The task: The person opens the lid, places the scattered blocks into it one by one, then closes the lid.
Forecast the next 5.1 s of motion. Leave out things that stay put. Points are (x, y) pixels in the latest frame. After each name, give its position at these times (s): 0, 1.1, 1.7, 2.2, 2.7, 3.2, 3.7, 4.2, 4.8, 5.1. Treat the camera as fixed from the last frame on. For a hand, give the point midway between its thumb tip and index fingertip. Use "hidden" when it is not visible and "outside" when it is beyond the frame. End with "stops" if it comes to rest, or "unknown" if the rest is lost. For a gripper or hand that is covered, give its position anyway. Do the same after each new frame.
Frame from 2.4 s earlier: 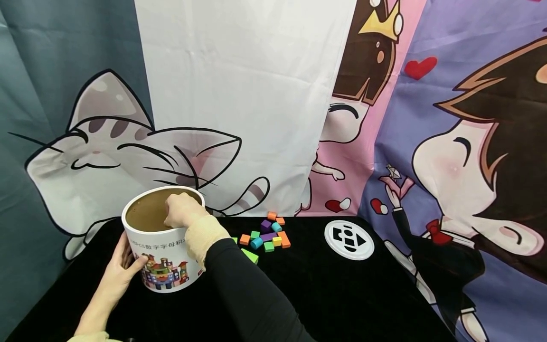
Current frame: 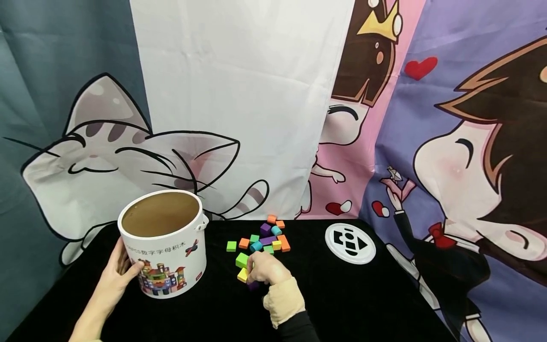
small purple block: (254, 285) hidden (238, 251) (213, 230) (173, 208) (154, 217) hidden hidden hidden hidden
right hand: (248, 281) (244, 267) (234, 257) (206, 233) (165, 212) (148, 224) (148, 230) (149, 230) (146, 224) (143, 217)

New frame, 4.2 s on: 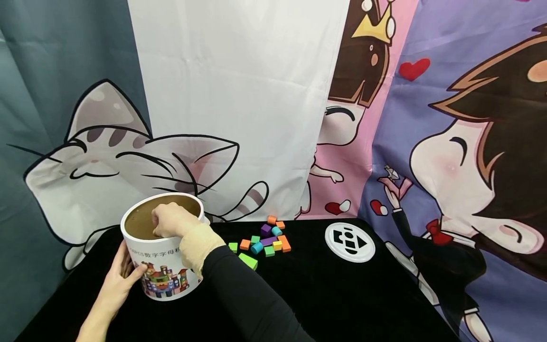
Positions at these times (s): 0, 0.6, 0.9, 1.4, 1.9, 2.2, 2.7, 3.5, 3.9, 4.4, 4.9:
long lime green block: (249, 260) (249, 260) (249, 260) (249, 260) (249, 260) (249, 260) (249, 260) (244, 261) (245, 260) (244, 259) (248, 249)
right hand: (151, 232) (148, 226) (145, 220) (138, 217) (161, 214) (213, 227) (246, 256) (247, 265) (248, 266) (249, 264) (252, 251)

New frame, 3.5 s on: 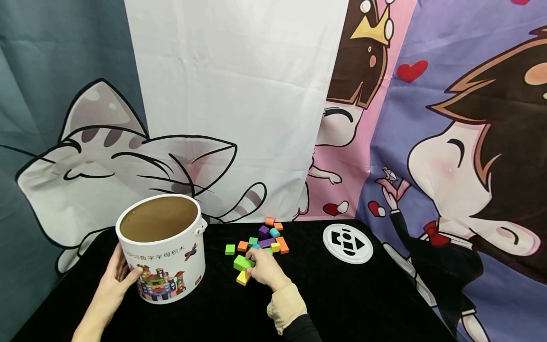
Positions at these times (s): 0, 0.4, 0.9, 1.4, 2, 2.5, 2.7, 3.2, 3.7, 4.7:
long lime green block: (243, 264) (243, 263) (243, 262) (246, 251) (217, 200) (155, 214) (153, 222) (157, 227) hidden hidden
right hand: (245, 267) (246, 268) (247, 266) (250, 253) (222, 205) (160, 215) (155, 223) (154, 229) (156, 227) (161, 213)

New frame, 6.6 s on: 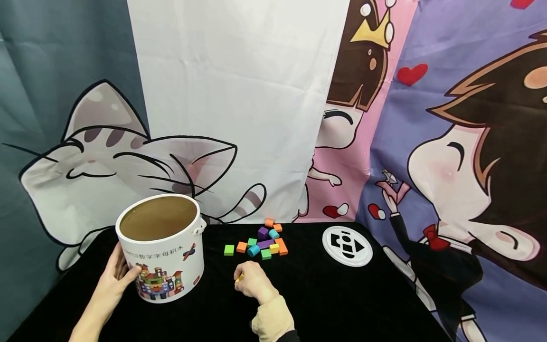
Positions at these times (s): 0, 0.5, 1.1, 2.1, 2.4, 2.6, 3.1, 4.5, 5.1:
small yellow block: (239, 279) (237, 276) (227, 252) (157, 217) (156, 223) (156, 226) hidden hidden hidden
right hand: (235, 287) (233, 284) (221, 258) (152, 219) (151, 224) (150, 227) (146, 227) (242, 237) (269, 250)

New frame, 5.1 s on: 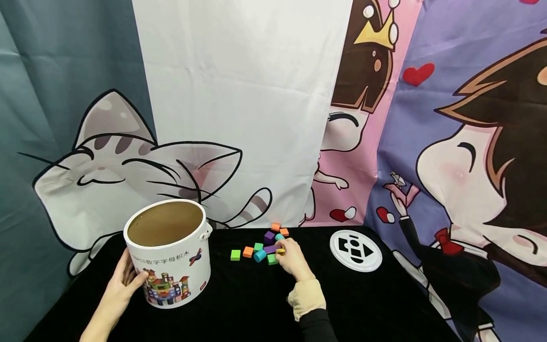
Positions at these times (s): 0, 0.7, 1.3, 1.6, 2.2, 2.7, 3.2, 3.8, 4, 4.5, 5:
yellow cube block: (281, 251) (277, 258) (279, 262) (275, 261) (265, 259) (249, 266) (225, 270) (183, 218) (162, 221) hidden hidden
right hand: (275, 255) (274, 263) (278, 266) (274, 266) (261, 263) (243, 273) (218, 274) (174, 222) (155, 226) (159, 240) (161, 241)

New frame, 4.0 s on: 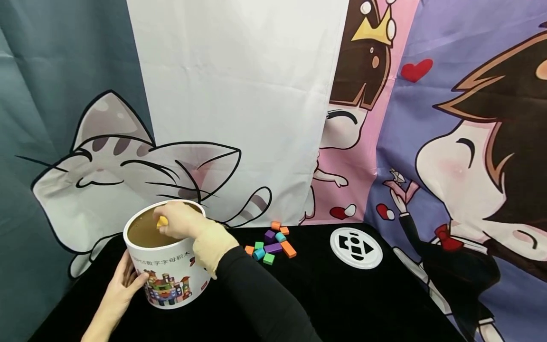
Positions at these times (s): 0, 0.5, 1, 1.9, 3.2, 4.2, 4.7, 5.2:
right hand: (155, 227) (159, 241) (160, 242) (152, 220) (291, 244) (288, 253) (292, 253) (292, 248)

